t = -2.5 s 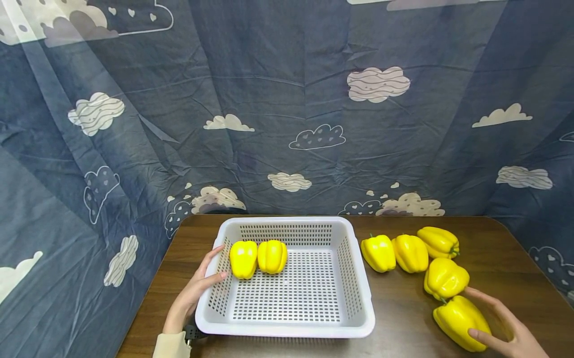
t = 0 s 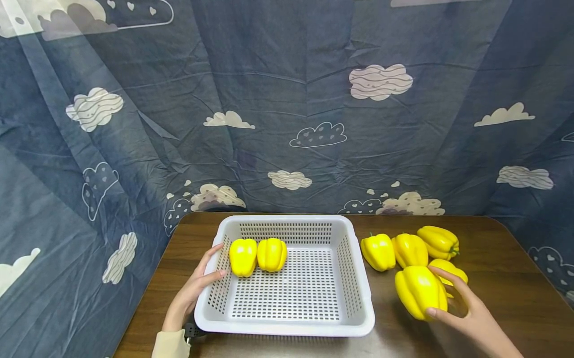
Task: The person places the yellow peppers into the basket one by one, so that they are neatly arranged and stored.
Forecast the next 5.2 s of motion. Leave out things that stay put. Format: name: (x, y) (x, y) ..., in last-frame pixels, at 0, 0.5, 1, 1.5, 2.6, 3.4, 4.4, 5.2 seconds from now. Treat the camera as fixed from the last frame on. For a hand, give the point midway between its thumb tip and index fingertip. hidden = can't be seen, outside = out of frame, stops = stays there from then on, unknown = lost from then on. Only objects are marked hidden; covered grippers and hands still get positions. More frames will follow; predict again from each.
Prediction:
yellow bell pepper: (421, 292) (399, 279) (381, 271) (361, 263) (327, 253) (308, 242) (300, 247) (299, 249)
right hand: (434, 283) (413, 272) (395, 263) (374, 255) (339, 245) (318, 234) (308, 239) (308, 243)

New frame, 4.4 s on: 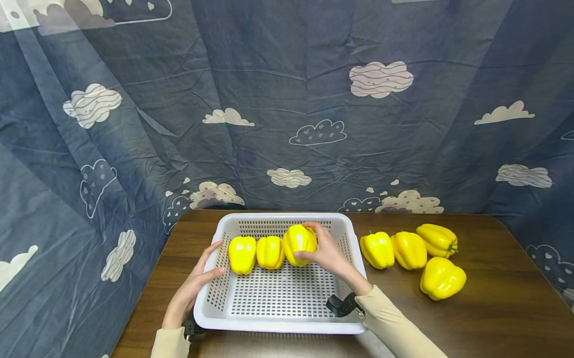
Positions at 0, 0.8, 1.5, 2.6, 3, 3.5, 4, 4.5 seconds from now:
right hand: (307, 237) (308, 241) (309, 245) (324, 239) (333, 239) (354, 238) (370, 240) (388, 246)

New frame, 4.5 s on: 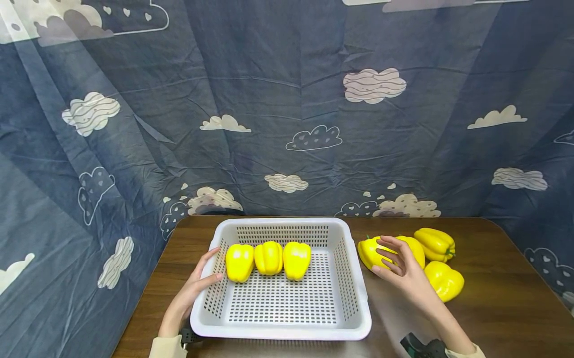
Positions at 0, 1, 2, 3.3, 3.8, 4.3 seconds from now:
right hand: (384, 249) (422, 262) (448, 270) (449, 278) stops

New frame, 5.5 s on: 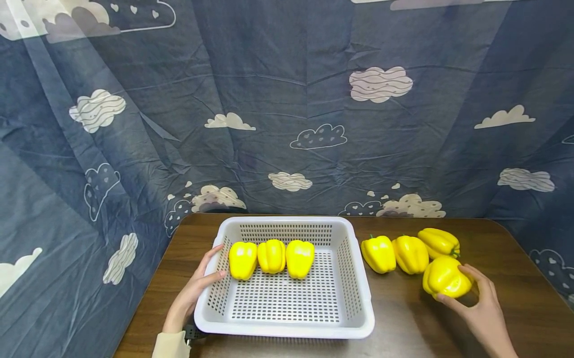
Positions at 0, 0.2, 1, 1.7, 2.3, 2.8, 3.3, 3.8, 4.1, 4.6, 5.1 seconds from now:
yellow bell pepper: (447, 277) (441, 276) (402, 273) (361, 270) (336, 274) (316, 277) (298, 279) (281, 283) (272, 285) (257, 291) (248, 297)
right hand: (455, 277) (450, 276) (412, 273) (369, 273) (344, 276) (324, 279) (306, 280) (290, 283) (281, 286) (265, 291) (257, 295)

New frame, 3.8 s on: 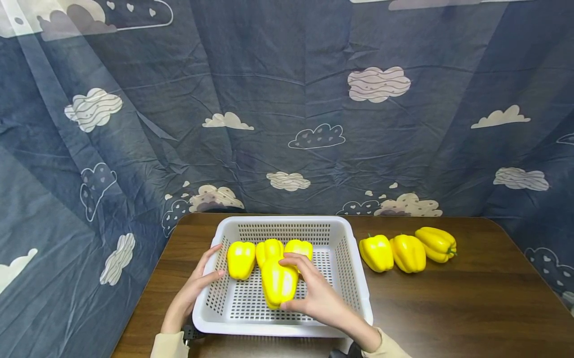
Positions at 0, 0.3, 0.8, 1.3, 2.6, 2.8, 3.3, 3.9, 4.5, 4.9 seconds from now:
yellow bell pepper: (280, 282) (271, 285) (255, 291) (247, 297) (233, 300) stops
right hand: (288, 283) (280, 285) (264, 291) (255, 295) (245, 297) (245, 299) (250, 296) (270, 288) (300, 279) (324, 272)

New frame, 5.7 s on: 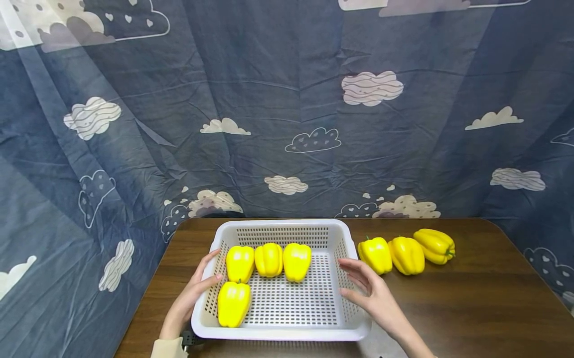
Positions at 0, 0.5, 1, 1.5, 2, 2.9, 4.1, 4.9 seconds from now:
right hand: (346, 272) (360, 269) (374, 264) (384, 258) (387, 256) (387, 253) (384, 253) (392, 255)

